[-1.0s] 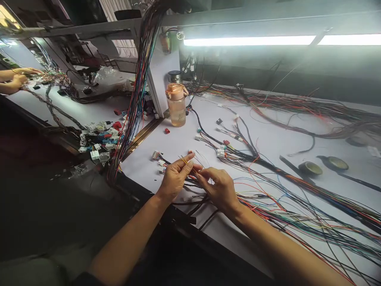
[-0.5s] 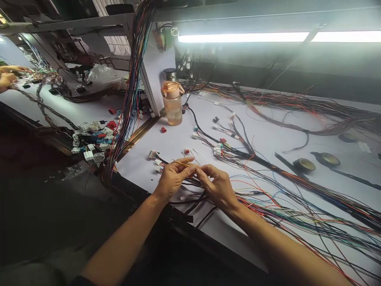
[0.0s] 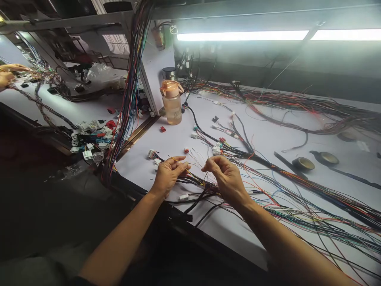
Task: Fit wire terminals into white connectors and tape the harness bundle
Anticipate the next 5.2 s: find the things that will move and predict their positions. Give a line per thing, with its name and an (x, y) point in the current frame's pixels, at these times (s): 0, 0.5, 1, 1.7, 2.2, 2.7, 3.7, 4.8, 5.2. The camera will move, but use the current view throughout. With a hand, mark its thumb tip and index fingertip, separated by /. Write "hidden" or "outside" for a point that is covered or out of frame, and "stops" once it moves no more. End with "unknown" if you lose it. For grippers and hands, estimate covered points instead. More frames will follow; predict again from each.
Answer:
small red and white connector: (186, 151) (186, 150) (193, 146) (190, 144) (190, 151) (187, 152) (185, 148) (190, 152) (189, 153)
thin harness wires with terminals: (201, 166) (208, 168) (212, 163) (211, 160) (206, 162) (199, 162) stops
left hand: (190, 163)/(186, 157) (188, 156)/(190, 147) (195, 153)/(193, 142) (189, 149)/(189, 142) (190, 154)/(191, 149) (186, 154)/(189, 150) (182, 150)/(186, 147) (192, 157)/(190, 152) (192, 157)/(190, 153)
right hand: (208, 160)/(206, 166) (216, 160)/(214, 167) (216, 162)/(212, 169) (215, 160)/(209, 171) (209, 163)/(204, 175) (201, 162)/(198, 174) (203, 167)/(198, 177) (203, 164)/(200, 176) (203, 162)/(198, 172)

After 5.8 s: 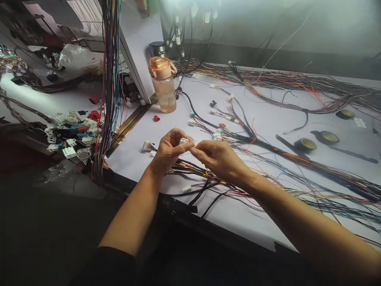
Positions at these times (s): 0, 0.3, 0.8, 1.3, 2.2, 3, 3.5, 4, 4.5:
small red and white connector: (184, 141) (178, 136) (172, 132) (184, 137) (188, 141) (191, 142) (192, 145) stops
thin harness wires with terminals: (193, 148) (191, 143) (185, 147) (188, 145) (193, 145) (197, 147) (198, 148) stops
left hand: (192, 145)/(185, 140) (183, 139)/(179, 134) (175, 134)/(173, 127) (182, 137)/(184, 131) (187, 143)/(188, 136) (191, 145)/(191, 138) (195, 149)/(193, 142) (196, 149)/(196, 141) (196, 147)/(195, 140)
right hand: (191, 151)/(199, 161) (195, 147)/(195, 152) (189, 154)/(190, 157) (190, 149)/(189, 152) (195, 146)/(195, 153) (200, 150)/(197, 154) (199, 149)/(196, 154) (202, 149)/(199, 151) (204, 149)/(199, 150)

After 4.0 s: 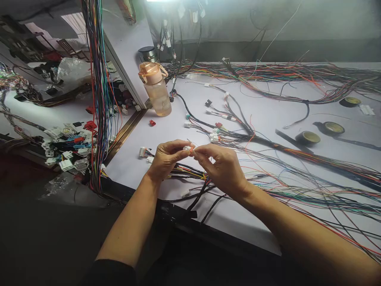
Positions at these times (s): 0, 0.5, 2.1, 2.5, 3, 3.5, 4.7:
small red and white connector: (189, 149) (188, 148) (177, 139) (177, 140) (171, 146) (168, 145) (170, 143)
thin harness wires with terminals: (194, 152) (194, 151) (190, 154) (187, 160) (185, 159) stops
left hand: (189, 153)/(189, 145) (189, 151)/(188, 144) (175, 137)/(175, 131) (177, 138)/(176, 132) (168, 143)/(167, 139) stops
right hand: (195, 153)/(192, 156) (197, 153)/(193, 154) (232, 201)/(221, 178) (198, 175)/(192, 172) (212, 153)/(208, 155) (203, 160)/(200, 162) (224, 140)/(223, 140)

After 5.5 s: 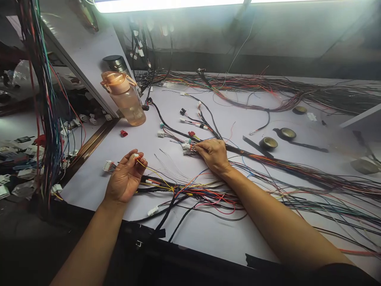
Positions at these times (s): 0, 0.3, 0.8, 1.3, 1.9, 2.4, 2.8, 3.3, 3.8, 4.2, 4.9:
right hand: (196, 147)/(194, 149) (195, 146)/(194, 150) (197, 146)/(195, 151) (196, 147)/(194, 151) (172, 160)/(171, 161) (156, 173)/(158, 174) (160, 163)/(162, 165) (158, 163)/(162, 168) (158, 166)/(161, 172) (158, 168)/(160, 173) (165, 152)/(166, 155)

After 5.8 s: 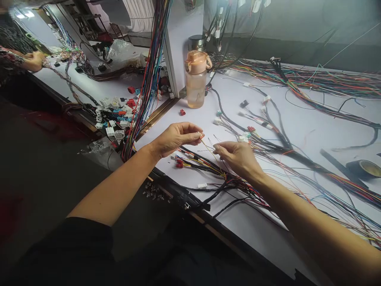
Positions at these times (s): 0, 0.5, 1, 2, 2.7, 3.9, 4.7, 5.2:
small red and white connector: (201, 135) (202, 137) (199, 137) (199, 137) (203, 139) (204, 141) (204, 143) (205, 144)
left hand: (201, 136)/(203, 133) (199, 135)/(198, 132) (197, 136)/(198, 133) (197, 136)/(198, 133) (200, 139)/(202, 136) (202, 141)/(202, 138) (202, 143)/(201, 140) (204, 146)/(202, 141)
right hand: (217, 147)/(214, 152) (218, 150)/(217, 159) (218, 149)/(213, 151) (216, 139)/(218, 137) (214, 145)/(210, 146) (216, 145)/(211, 147) (212, 146)/(210, 152) (213, 148)/(211, 153)

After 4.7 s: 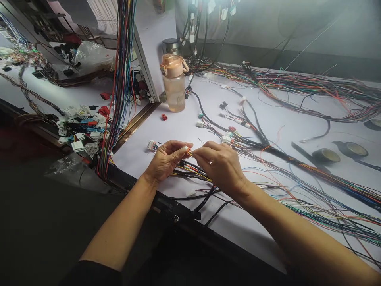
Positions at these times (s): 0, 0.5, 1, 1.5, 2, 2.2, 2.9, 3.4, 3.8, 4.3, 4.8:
small red and white connector: (188, 150) (189, 151) (190, 153) (191, 153) (189, 153) (190, 153) (190, 152) (189, 152) (189, 152) (185, 147) (182, 143)
left hand: (186, 150)/(184, 146) (187, 153)/(186, 148) (189, 155)/(187, 151) (190, 155)/(189, 151) (189, 155)/(188, 152) (188, 155)/(188, 150) (189, 154)/(189, 150) (188, 153)/(187, 149) (188, 154)/(188, 150) (184, 148)/(183, 143) (181, 143)/(179, 139)
right hand: (196, 153)/(195, 159) (197, 154)/(196, 159) (198, 155)/(196, 161) (197, 156)/(197, 159) (195, 154)/(194, 157) (197, 155)/(196, 158) (196, 154)/(194, 156) (197, 154)/(196, 155) (196, 153)/(195, 157) (197, 160)/(198, 166) (197, 161)/(201, 169)

